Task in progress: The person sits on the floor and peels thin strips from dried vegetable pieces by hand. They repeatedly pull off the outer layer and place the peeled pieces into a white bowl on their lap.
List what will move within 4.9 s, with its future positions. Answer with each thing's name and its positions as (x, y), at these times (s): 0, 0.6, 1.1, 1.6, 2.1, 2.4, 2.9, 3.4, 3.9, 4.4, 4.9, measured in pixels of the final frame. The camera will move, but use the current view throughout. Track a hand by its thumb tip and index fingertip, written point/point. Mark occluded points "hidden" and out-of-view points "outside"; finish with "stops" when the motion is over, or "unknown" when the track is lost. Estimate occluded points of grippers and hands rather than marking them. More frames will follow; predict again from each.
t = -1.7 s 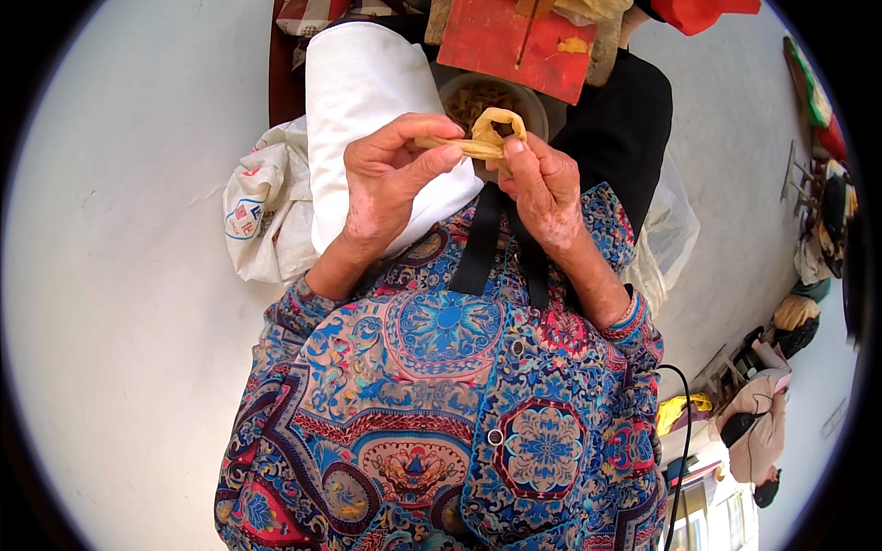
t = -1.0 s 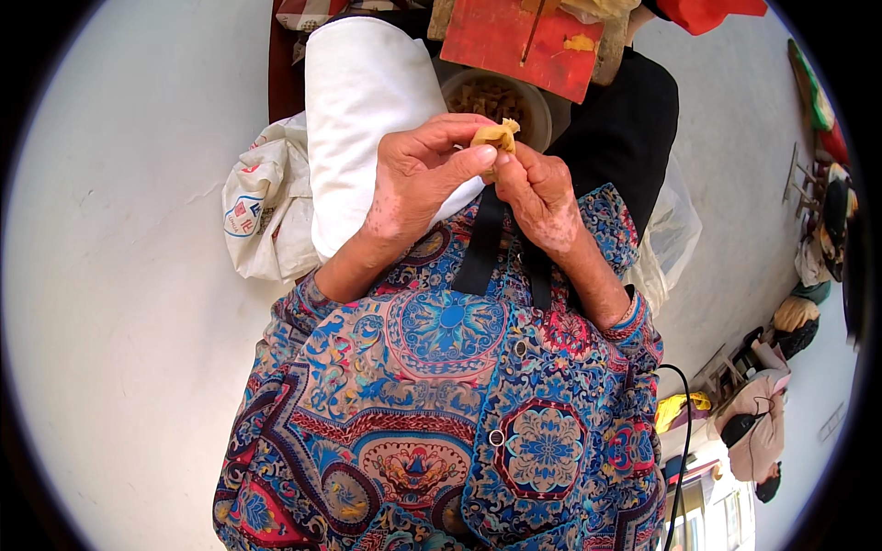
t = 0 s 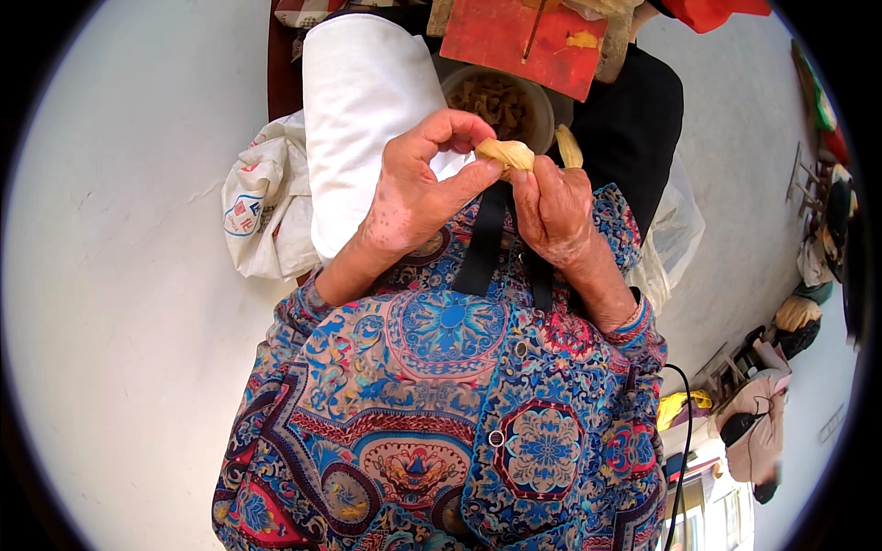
pale yellow dried strip: (509, 154) (509, 180) (508, 170) (528, 184) (517, 204) (531, 95) (545, 36) (554, 67) (504, 188) (448, 209) (455, 249)
left hand: (497, 161)/(493, 141) (488, 189)/(482, 191) (460, 186)/(466, 153) (523, 213)/(539, 181) (468, 202)/(463, 195) (497, 87)/(487, 95) (517, 22)/(503, 39) (494, 46)/(480, 56) (492, 197)/(506, 170) (407, 200)/(417, 186) (444, 258)/(422, 248)
right hand: (509, 172)/(522, 177) (513, 203)/(532, 188) (539, 190)/(546, 188) (552, 190)/(557, 191) (549, 208)/(552, 207) (560, 108)/(567, 115) (570, 50)/(568, 56) (569, 72)/(573, 84) (514, 198)/(519, 197) (469, 229)/(491, 226) (467, 252)/(489, 247)

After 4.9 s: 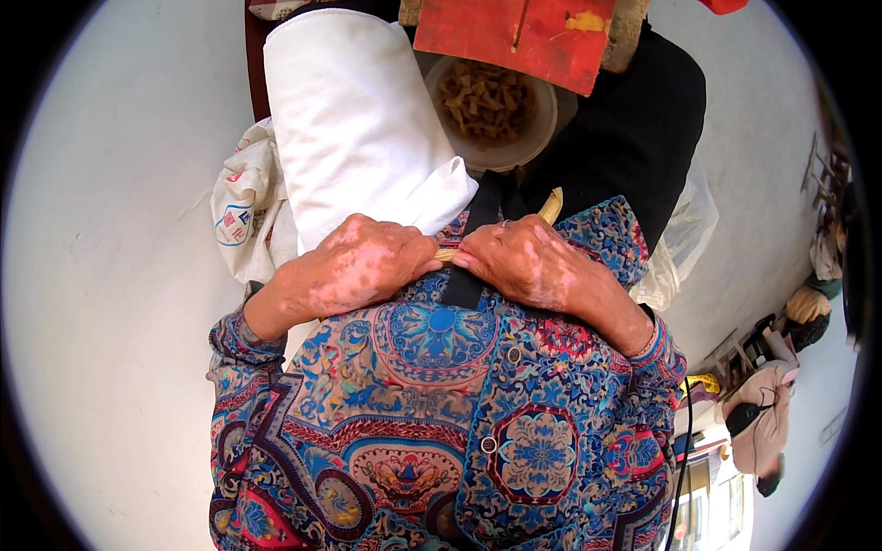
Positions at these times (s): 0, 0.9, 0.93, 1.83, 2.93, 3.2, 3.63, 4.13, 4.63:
pale yellow dried strip: (446, 255) (500, 90) (504, 87) (490, 136) (480, 173) (481, 198) (500, 171) (497, 223) (484, 205)
left hand: (435, 264)/(412, 255) (482, 124)/(498, 98) (489, 126)/(509, 97) (458, 128)/(463, 100) (455, 166)/(458, 131) (464, 201)/(481, 165) (484, 187)/(490, 196) (470, 227)/(455, 248) (459, 232)/(449, 227)
right hand: (459, 258)/(483, 250) (503, 103)/(482, 136) (507, 103)/(488, 136) (509, 130)/(489, 151) (486, 196)/(478, 170) (490, 206)/(485, 191) (502, 181)/(516, 176) (508, 237)/(528, 211) (528, 223)/(534, 218)

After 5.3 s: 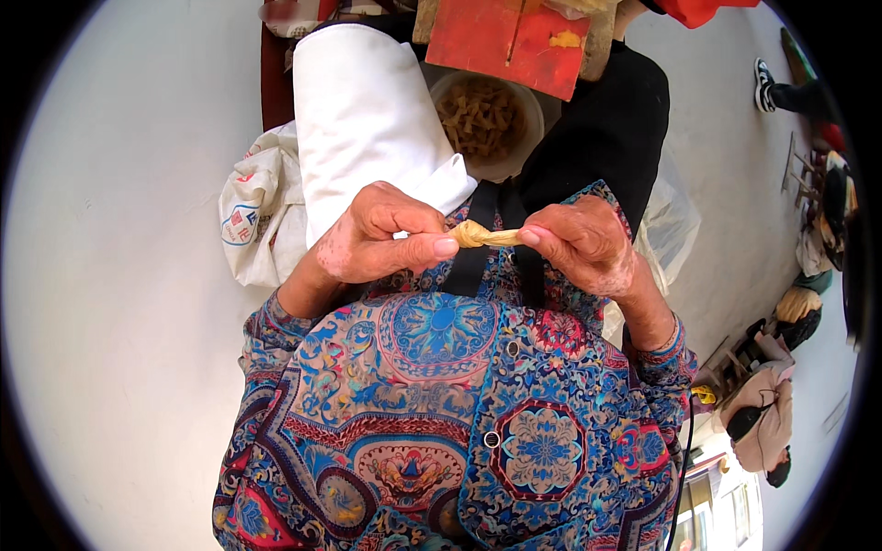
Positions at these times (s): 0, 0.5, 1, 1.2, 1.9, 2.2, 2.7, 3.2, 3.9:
pale yellow dried strip: (482, 236) (497, 248) (460, 178) (440, 104) (497, 175) (494, 207) (481, 208) (447, 160) (496, 122)
left hand: (453, 243)/(422, 264) (489, 263)/(472, 258) (380, 195)/(373, 210) (402, 163)/(407, 172) (482, 190)/(513, 154) (467, 216)/(468, 207) (474, 221)/(462, 215) (406, 147)/(398, 182) (476, 156)/(494, 128)
right hand: (522, 235)/(528, 234) (512, 250)/(521, 247) (522, 192)/(522, 192) (536, 159)/(530, 152) (510, 190)/(507, 188) (506, 221)/(512, 214) (499, 220)/(507, 212) (481, 175)/(485, 169) (493, 161)/(495, 160)

